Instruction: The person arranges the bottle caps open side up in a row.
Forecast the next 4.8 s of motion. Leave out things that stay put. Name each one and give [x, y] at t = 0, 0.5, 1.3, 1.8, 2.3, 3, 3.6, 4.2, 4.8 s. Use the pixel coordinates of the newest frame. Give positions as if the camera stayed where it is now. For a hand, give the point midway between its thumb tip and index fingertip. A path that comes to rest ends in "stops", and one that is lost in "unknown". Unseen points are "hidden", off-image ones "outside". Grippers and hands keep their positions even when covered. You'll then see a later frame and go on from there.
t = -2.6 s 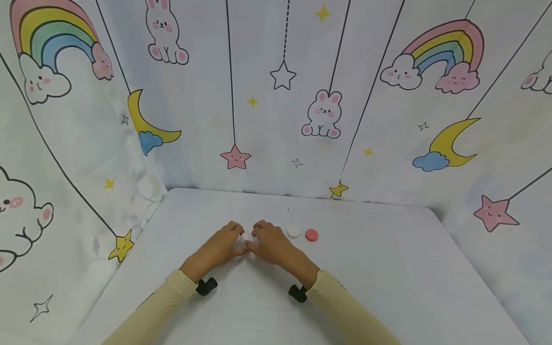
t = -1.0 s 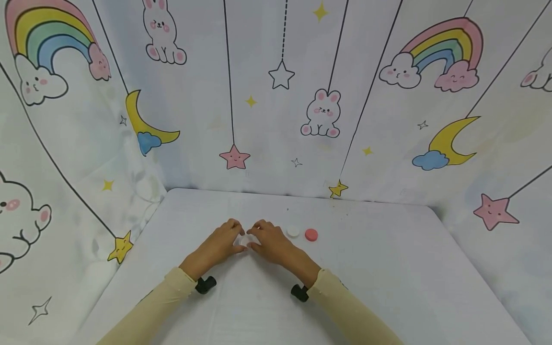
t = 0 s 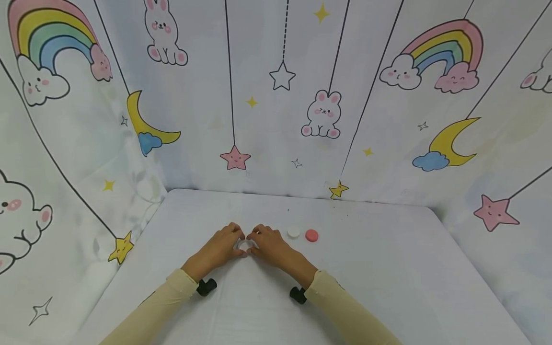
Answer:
left hand: [245, 250] [245, 250] [256, 247] [266, 250] [270, 252] [269, 253] [270, 253] [269, 250] [269, 246]
right hand: [248, 247] [248, 247] [264, 243] [275, 249] [276, 251] [274, 252] [274, 253] [274, 248] [273, 246]

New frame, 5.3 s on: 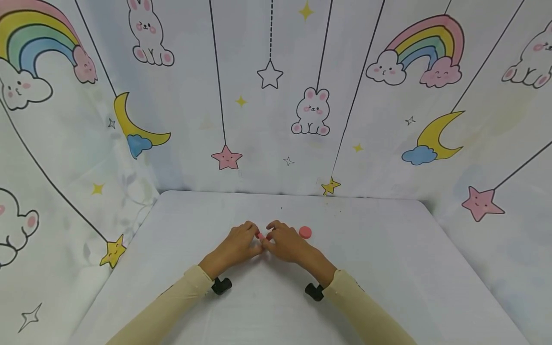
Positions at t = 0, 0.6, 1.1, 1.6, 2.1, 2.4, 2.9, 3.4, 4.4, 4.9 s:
left hand: [262, 244] [263, 243] [264, 246] [264, 248] [264, 249] [264, 249] [264, 250] [267, 246] [286, 232] [286, 233]
right hand: [265, 243] [265, 238] [268, 244] [268, 245] [268, 247] [268, 247] [268, 247] [277, 240] [293, 232] [292, 232]

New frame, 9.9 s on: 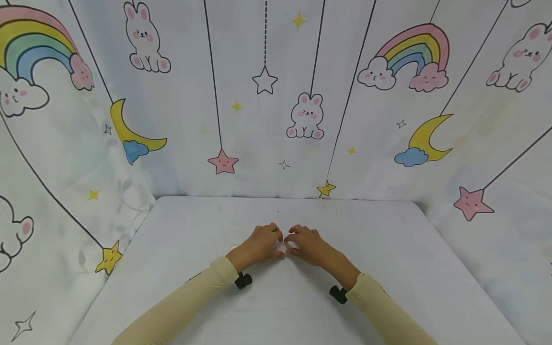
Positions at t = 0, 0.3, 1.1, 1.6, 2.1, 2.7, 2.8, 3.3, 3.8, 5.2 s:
left hand: [284, 250] [283, 252] [284, 252] [289, 242] [295, 235] [300, 233] [301, 233] [302, 236] stops
right hand: [287, 249] [287, 250] [287, 250] [295, 240] [304, 233] [307, 234] [307, 234] [308, 235] stops

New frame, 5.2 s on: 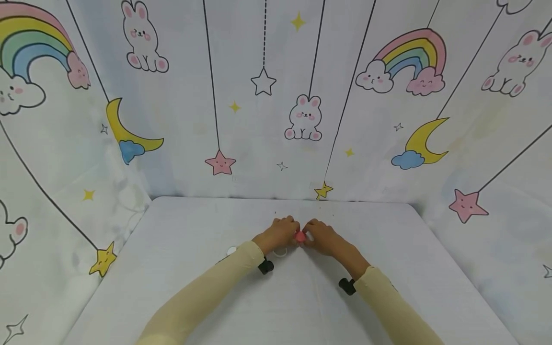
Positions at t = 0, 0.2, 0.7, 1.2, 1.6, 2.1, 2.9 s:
left hand: [300, 240] [299, 241] [302, 245] [303, 244] [302, 243] [302, 248] [303, 252]

